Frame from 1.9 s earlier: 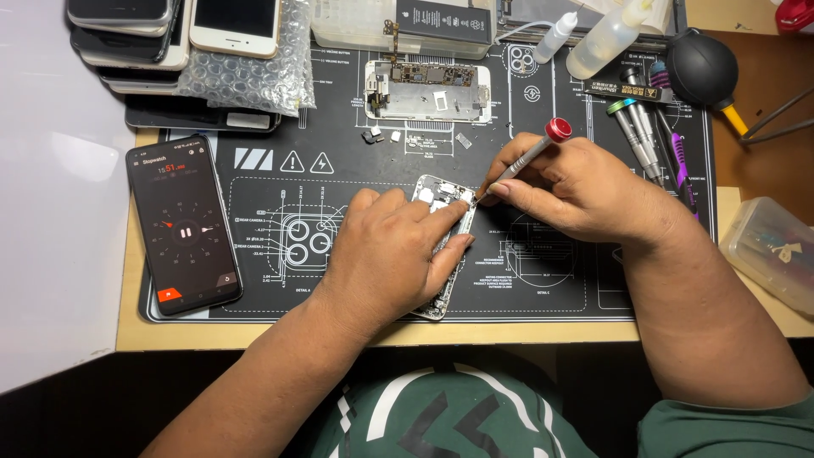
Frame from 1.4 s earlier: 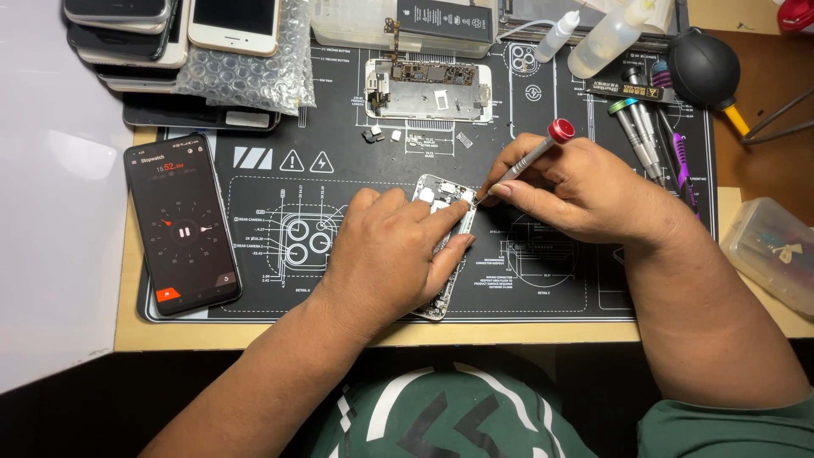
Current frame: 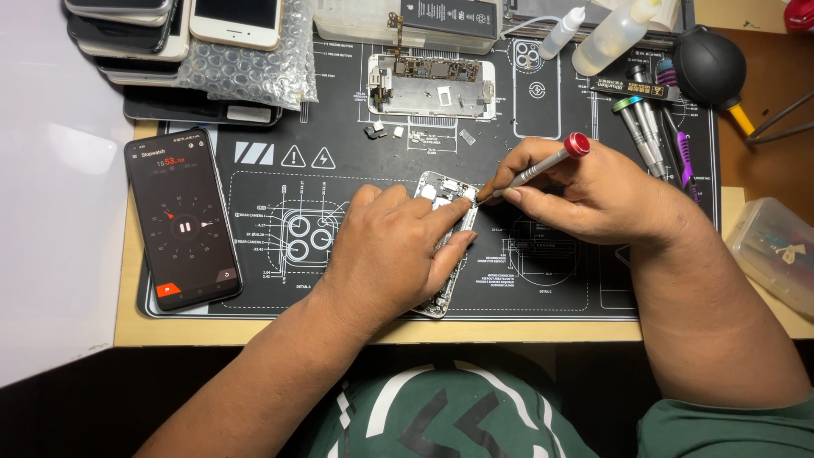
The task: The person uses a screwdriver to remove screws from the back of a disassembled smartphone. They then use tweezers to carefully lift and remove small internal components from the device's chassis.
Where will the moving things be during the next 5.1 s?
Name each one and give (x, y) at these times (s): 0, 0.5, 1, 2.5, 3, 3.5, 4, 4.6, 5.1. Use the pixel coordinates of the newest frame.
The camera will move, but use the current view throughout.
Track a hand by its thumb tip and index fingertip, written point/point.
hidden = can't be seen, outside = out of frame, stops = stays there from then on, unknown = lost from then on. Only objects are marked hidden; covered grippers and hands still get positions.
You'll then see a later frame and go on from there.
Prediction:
silver precision screwdriver with red cap: (535, 169) (533, 169) (533, 169) (533, 167) (531, 167) (532, 169) (520, 179) (502, 164) (496, 192)
right hand: (511, 196)/(493, 191) (510, 195)/(491, 189) (508, 195)/(489, 190) (511, 193)/(495, 188) (509, 192)/(493, 189) (509, 194)/(493, 190) (499, 208)/(490, 188) (483, 206)/(549, 79) (502, 222)/(503, 167)

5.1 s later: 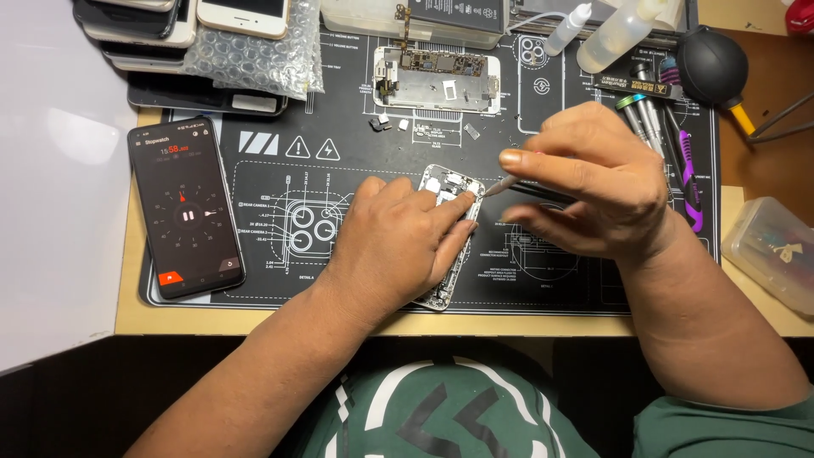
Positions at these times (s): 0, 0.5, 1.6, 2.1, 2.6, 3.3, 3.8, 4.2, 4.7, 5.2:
silver precision screwdriver with red cap: (501, 184) (512, 180) (593, 119) (558, 105) (522, 129) (533, 125) (465, 164) (475, 162) (521, 161) (520, 167)
opened silver smartphone chassis: (438, 237) (437, 237) (431, 227) (416, 223) (413, 221) (403, 226) (402, 224) (401, 223) (393, 211) (392, 212)
left hand: (470, 222)/(468, 197) (470, 225)/(469, 198) (463, 251)/(468, 195) (430, 260)/(436, 182) (429, 253)/(430, 140) (414, 264)/(426, 148) (424, 270)/(411, 169) (423, 272)/(413, 178) (412, 238)/(412, 177) (315, 174)/(344, 142)
right hand: (507, 214)/(508, 160) (504, 176)/(517, 146) (553, 148)/(598, 47) (525, 120)/(529, 105) (494, 142)/(478, 126) (504, 138)/(495, 119) (449, 169)/(431, 149) (454, 167)/(440, 146) (494, 179)/(479, 169) (494, 187)/(475, 175)

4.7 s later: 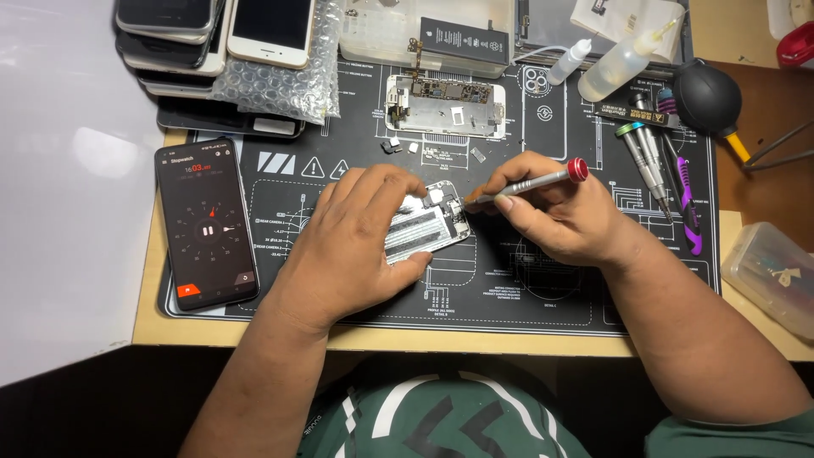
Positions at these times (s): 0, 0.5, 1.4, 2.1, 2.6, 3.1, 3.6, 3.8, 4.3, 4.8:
silver precision screwdriver with red cap: (528, 186) (527, 191) (510, 197) (508, 198) (520, 186) (510, 188) (507, 189) (507, 188) (506, 188) (498, 206)
left hand: (422, 257)/(424, 198) (332, 194)/(360, 165) (428, 220)/(423, 218) (428, 223)/(420, 223) (438, 236)/(425, 227) (430, 245)/(446, 238) stops
right hand: (502, 202)/(488, 192) (502, 209)/(483, 197) (487, 214)/(471, 202) (485, 214)/(466, 202) (493, 202)/(481, 198) (485, 204)/(473, 200) (483, 205)/(469, 199) (484, 204)/(470, 198) (483, 204)/(469, 198) (476, 223)/(468, 210)

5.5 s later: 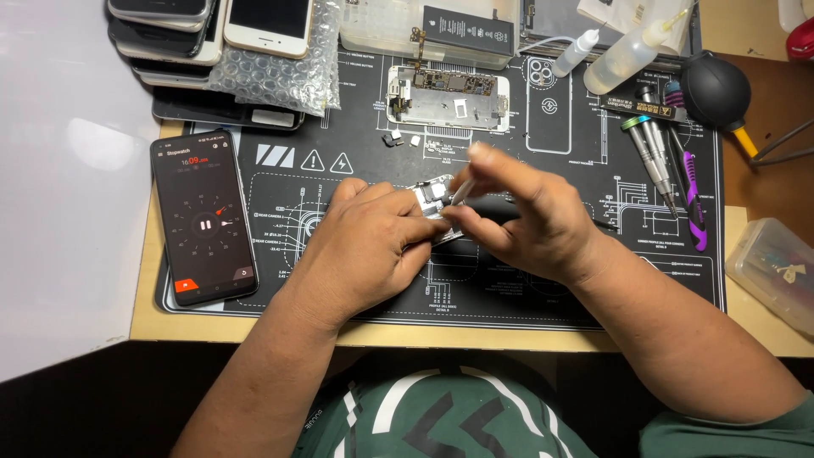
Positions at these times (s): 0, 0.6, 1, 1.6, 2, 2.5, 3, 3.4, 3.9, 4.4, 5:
silver precision screwdriver with red cap: (463, 190) (482, 189) (476, 188) (469, 184) (519, 178) (477, 192) (513, 178) (553, 149) (566, 127) (568, 110) (550, 114)
left hand: (430, 239)/(442, 236) (432, 241)/(449, 232) (431, 241)/(449, 231) (427, 240)/(447, 235) (406, 206)/(417, 196) (417, 213)/(433, 199) (419, 214)/(428, 200) (420, 204)/(429, 203) (419, 203)/(418, 213) (418, 197)/(420, 208) (426, 200)/(428, 201)
right hand: (452, 211)/(477, 155) (471, 195)/(490, 164) (475, 198)/(497, 154) (459, 198)/(481, 152) (493, 187)/(495, 167) (480, 203)/(465, 178) (498, 191)/(492, 172) (534, 162)/(528, 137) (534, 143)/(539, 125) (543, 123)/(551, 113) (534, 126)/(534, 115)

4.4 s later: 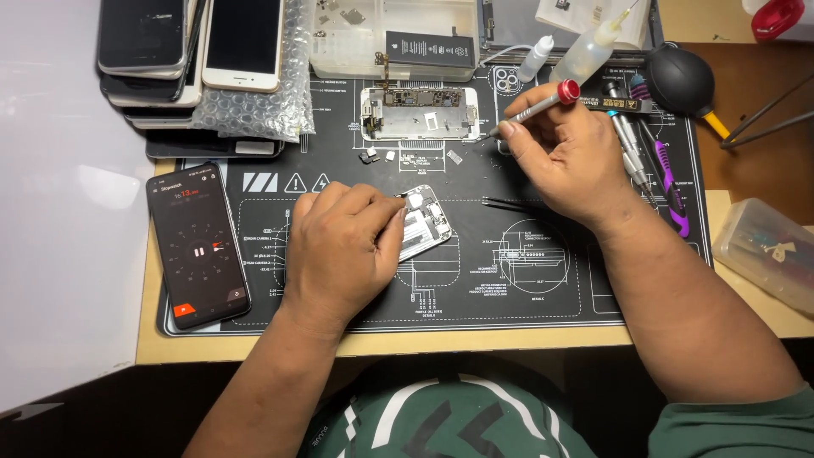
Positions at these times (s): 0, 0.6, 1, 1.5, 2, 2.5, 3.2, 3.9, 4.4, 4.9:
silver precision screwdriver with red cap: (529, 113) (514, 119) (521, 134) (459, 198) (460, 200) (459, 201) (420, 178) (411, 194) (410, 196) (416, 190)
right hand: (507, 128)/(515, 117) (500, 131)/(499, 121) (490, 144)/(489, 132) (444, 203)/(432, 193) (442, 203)/(434, 191) (437, 203)/(428, 193) (410, 200)/(435, 125) (422, 182)/(418, 155) (411, 207)/(412, 165) (422, 186)/(419, 156)

